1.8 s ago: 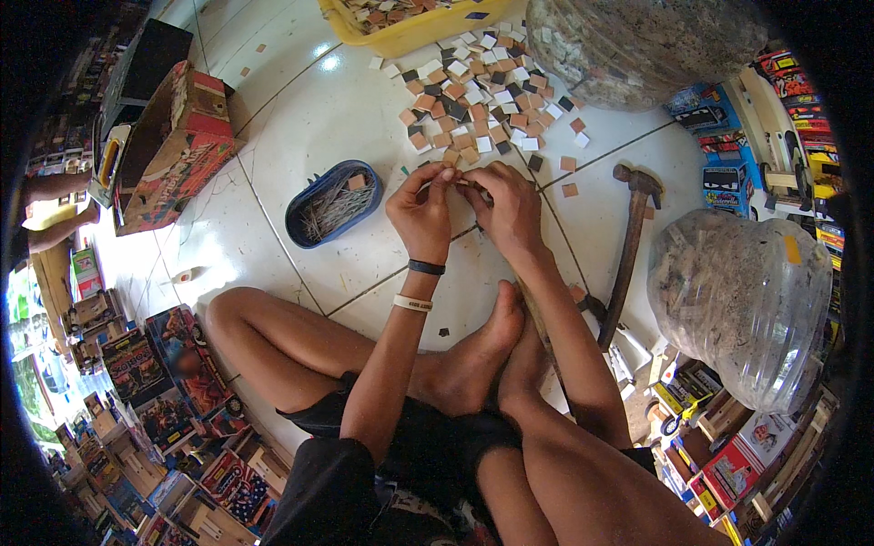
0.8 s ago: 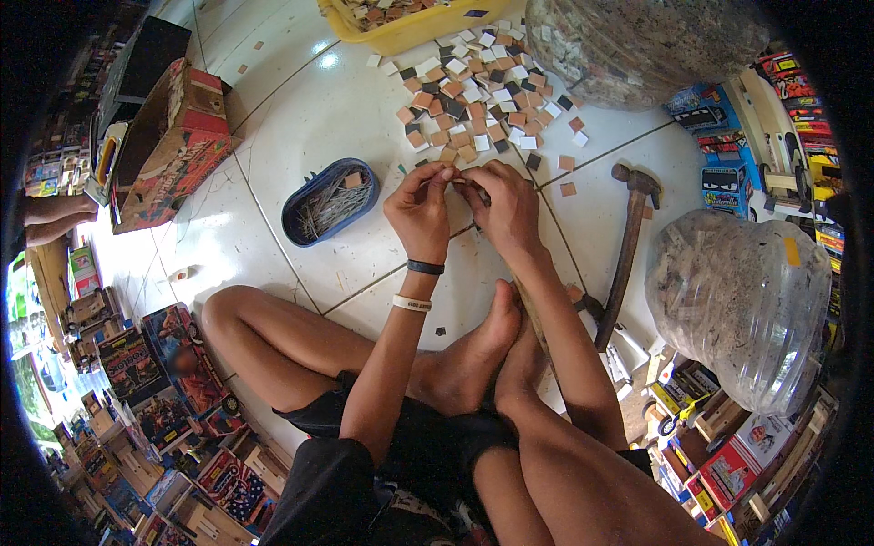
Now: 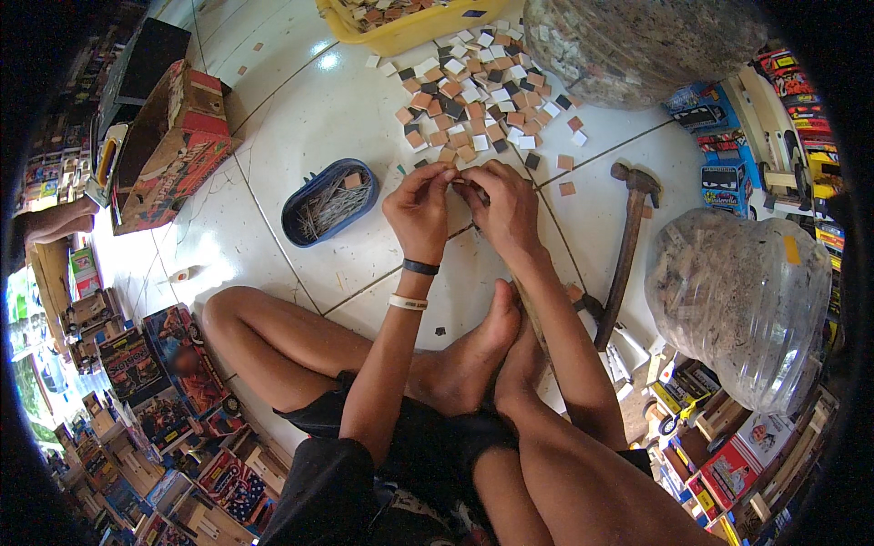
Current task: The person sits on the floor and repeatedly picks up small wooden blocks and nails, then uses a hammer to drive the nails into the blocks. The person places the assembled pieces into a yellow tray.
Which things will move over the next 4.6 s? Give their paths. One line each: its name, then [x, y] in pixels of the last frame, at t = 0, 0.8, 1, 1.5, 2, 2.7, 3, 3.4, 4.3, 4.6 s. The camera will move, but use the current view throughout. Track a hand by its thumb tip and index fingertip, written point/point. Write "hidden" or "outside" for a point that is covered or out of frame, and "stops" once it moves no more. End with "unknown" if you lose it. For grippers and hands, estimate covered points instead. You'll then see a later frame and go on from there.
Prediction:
small hammer with light wooden handle: [530, 311] [523, 290] [543, 243] [528, 233] [511, 239] [517, 246] [525, 260] [525, 260] [521, 236] [497, 229]
small square wooden block: [459, 180] [458, 181] [459, 181] [458, 180] [457, 180] [507, 257] [486, 308] [482, 312] [448, 196] [442, 196]
thin metal nail: [452, 173] [458, 176] [459, 175] [458, 175] [456, 175] [505, 252] [481, 304] [479, 309] [449, 192] [442, 192]
left hand: [448, 172]/[448, 168] [456, 179]/[456, 170] [456, 179]/[455, 171] [451, 181]/[452, 170] [450, 182]/[450, 173] [503, 254]/[504, 247] [475, 300]/[476, 291] [476, 299]/[468, 299] [439, 196]/[441, 194] [434, 197]/[436, 194]
right hand: [466, 188]/[463, 174] [544, 370]/[552, 360] [567, 366]/[576, 331] [559, 341]/[571, 303] [556, 335]/[564, 299] [538, 303]/[535, 270] [493, 309]/[492, 343] [483, 314]/[481, 329] [524, 280]/[535, 252] [516, 275]/[516, 226]

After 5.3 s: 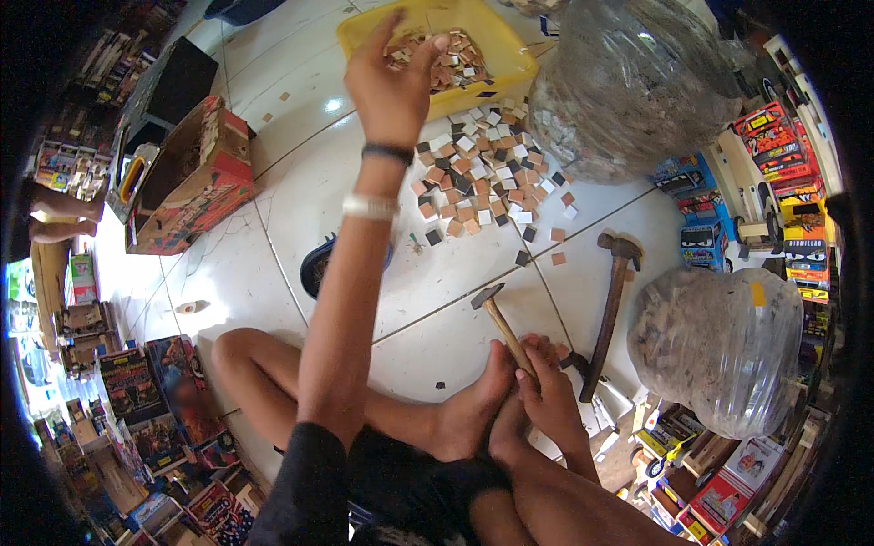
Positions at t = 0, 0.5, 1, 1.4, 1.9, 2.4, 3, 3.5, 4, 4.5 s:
small hammer with light wooden handle: [509, 339] [522, 365] [522, 365] [522, 365] [522, 365] [522, 365] [522, 365] [522, 365] [522, 365] [512, 345]
small square wooden block: hidden hidden [479, 181] [480, 229] [471, 254] [466, 254] [456, 253] stops
thin metal nail: hidden hidden hidden [346, 235] [356, 237] [379, 240] [441, 235] [444, 239] [457, 249] [460, 249]
left hand: [425, 55]/[415, 44] [342, 258]/[338, 231] [346, 253]/[351, 243] [344, 236]/[345, 232] [348, 246]/[348, 236] [386, 237]/[371, 204] [438, 233]/[436, 227] [436, 233]/[436, 229] [451, 252]/[453, 250] [455, 253]/[456, 250]
right hand: [520, 373]/[525, 342] [509, 281]/[515, 268] [476, 187]/[486, 180] [480, 231]/[487, 223] [472, 257]/[474, 248] [467, 257]/[470, 249] [460, 257]/[464, 245] [456, 260]/[460, 245] [462, 260]/[469, 231] [513, 360]/[526, 346]

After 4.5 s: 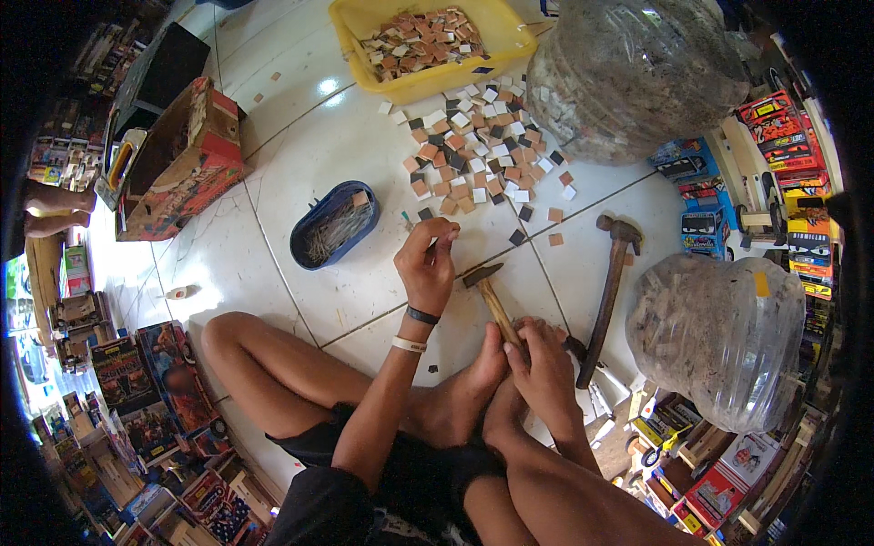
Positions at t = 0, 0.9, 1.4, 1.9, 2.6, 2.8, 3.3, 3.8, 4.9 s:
small hammer with light wooden handle: [507, 328] [498, 265] [496, 271] [522, 271] [520, 279] [519, 277] [545, 288] [566, 328] [573, 362]
small square wooden block: [452, 233] [450, 236] [448, 238] [459, 229] [459, 232] [466, 245] [484, 274] [515, 310] hidden
thin metal nail: [453, 228] [450, 230] [449, 233] [462, 222] [461, 225] [467, 238] [486, 264] [522, 304] hidden
left hand: [449, 232]/[450, 229] [444, 233]/[445, 232] [445, 234]/[445, 233] [457, 228]/[458, 221] [457, 227]/[466, 228] [464, 236]/[472, 235] [485, 257]/[495, 256] [516, 301]/[528, 295] [513, 312]/[527, 312]
right hand: [509, 343]/[522, 329] [528, 317]/[511, 270] [519, 318]/[507, 261] [531, 310]/[530, 256] [526, 312]/[528, 261] [526, 312]/[527, 262] [546, 322]/[552, 275] [561, 353]/[567, 313] [565, 373]/[578, 336]

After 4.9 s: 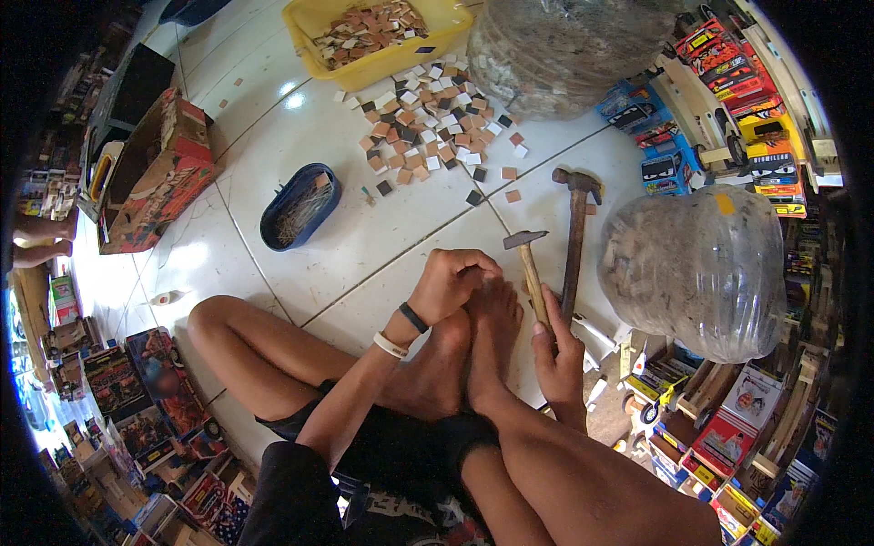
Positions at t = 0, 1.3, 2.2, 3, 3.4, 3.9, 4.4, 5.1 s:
small hammer with light wooden handle: [538, 300] [537, 341] [530, 343] [530, 344] [553, 357] [546, 338] [526, 325] [544, 298]
left hand: [480, 272]/[494, 269] [481, 297]/[504, 290] [488, 294]/[505, 295] [491, 295]/[505, 297] [490, 190]/[505, 177] [322, 138]/[321, 131] [309, 212]/[319, 200] [290, 214]/[292, 211]
right hand: [539, 324]/[547, 286] [543, 378]/[548, 339] [541, 382]/[553, 346] [538, 378]/[551, 349] [547, 375]/[565, 343] [533, 327]/[547, 304] [521, 330]/[545, 282] [513, 268]/[520, 238]

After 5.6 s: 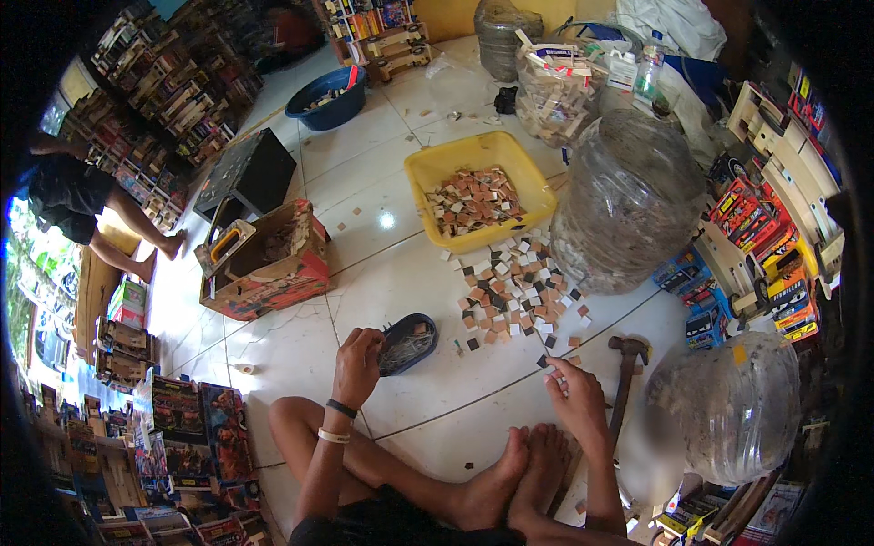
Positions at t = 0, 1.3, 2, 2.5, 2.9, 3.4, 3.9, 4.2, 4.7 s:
thin metal nail: [381, 336] [483, 405] [486, 406] [481, 404] [476, 398] [473, 367] [485, 346] [489, 354] [490, 355]
small square wooden block: hidden hidden hidden hidden [531, 331] [526, 329] [494, 361] stops
left hand: [376, 348]/[383, 340] [476, 412]/[478, 404] [472, 415]/[481, 407] [473, 409]/[477, 397] [470, 405]/[473, 397] [472, 371]/[472, 366] [483, 346]/[482, 341] stops
right hand: [548, 380]/[550, 361] [493, 393]/[487, 398] [494, 392]/[489, 398] [484, 396]/[482, 399] [531, 337]/[532, 331] [522, 330]/[529, 322] [497, 363]/[501, 357] stops

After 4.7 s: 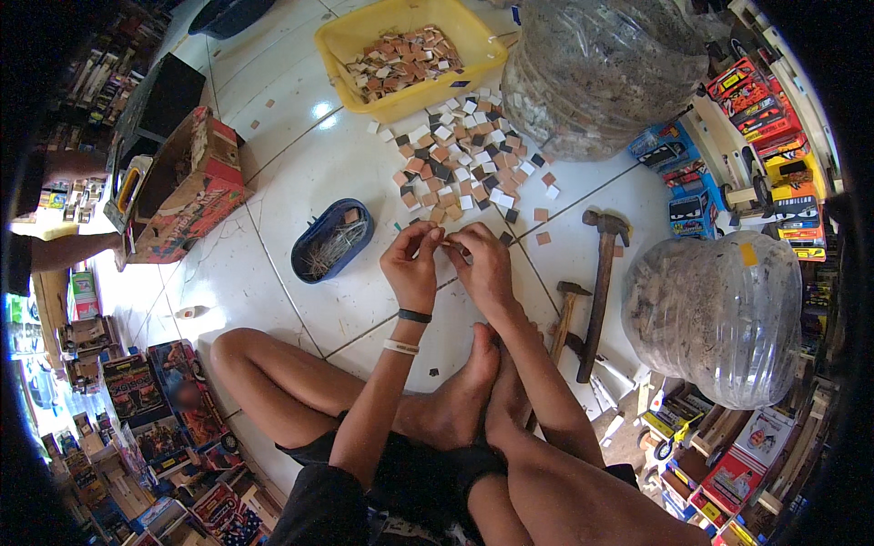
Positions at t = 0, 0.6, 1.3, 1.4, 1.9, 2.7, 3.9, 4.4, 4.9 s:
small hammer with light wooden handle: [557, 347] [556, 342] [498, 294] [486, 291] [483, 287] [495, 285] [520, 325] [526, 346] [526, 346]
left hand: [435, 231]/[433, 227] [439, 239]/[440, 236] [439, 241]/[441, 235] [437, 241]/[439, 236] [438, 244]/[439, 237] [440, 245]/[439, 239] [346, 49]/[331, 41] [327, 258]/[328, 244] [304, 256]/[304, 254]
right hand: [451, 250]/[451, 237] [545, 357]/[567, 337] [529, 357]/[527, 314] [523, 352]/[519, 311] [522, 348]/[514, 306] [524, 350]/[518, 310] [531, 379]/[539, 334] [531, 333]/[531, 308] [447, 154]/[434, 139]

